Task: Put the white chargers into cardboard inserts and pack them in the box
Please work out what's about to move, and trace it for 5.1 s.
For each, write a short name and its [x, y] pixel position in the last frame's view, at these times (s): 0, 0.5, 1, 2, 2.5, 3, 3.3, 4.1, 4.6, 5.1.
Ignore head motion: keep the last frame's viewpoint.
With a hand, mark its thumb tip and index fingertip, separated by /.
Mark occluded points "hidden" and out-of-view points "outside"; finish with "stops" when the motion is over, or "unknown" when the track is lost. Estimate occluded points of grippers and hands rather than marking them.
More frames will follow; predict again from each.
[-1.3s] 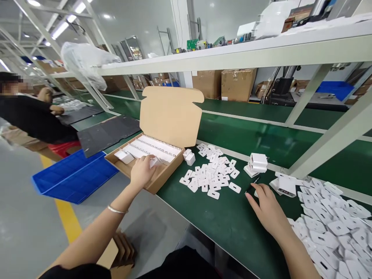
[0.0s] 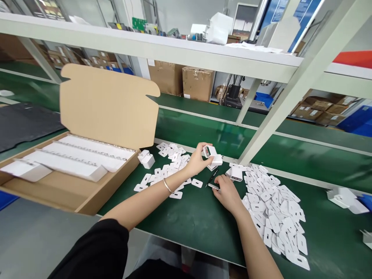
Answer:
white charger: [209, 151] [200, 172] [206, 181] [208, 180] [209, 177] [211, 178] [211, 179] [194, 180] [91, 169] [99, 169]
white slotted insert plate: [214, 186] [214, 188] [207, 180] hidden hidden hidden hidden hidden hidden hidden
white charger with plug pins: hidden hidden hidden hidden [173, 133] [173, 133] [173, 133] [173, 133] [173, 133] [197, 138]
left hand: [212, 158]/[211, 146] [208, 176]/[201, 165] [204, 177]/[208, 178] [204, 181]/[210, 171] [205, 180]/[208, 169] [206, 178]/[210, 171] [206, 179]/[210, 171] [200, 189]/[200, 172] [98, 172]/[94, 162] [101, 171]/[101, 158]
right hand: [216, 188]/[214, 185] [215, 189]/[216, 187] [208, 184]/[206, 177] [210, 183]/[213, 174] [211, 182]/[213, 171] [209, 180]/[211, 176] [207, 182]/[211, 177] [199, 193]/[198, 176] [218, 144]/[219, 141] [210, 146]/[212, 140]

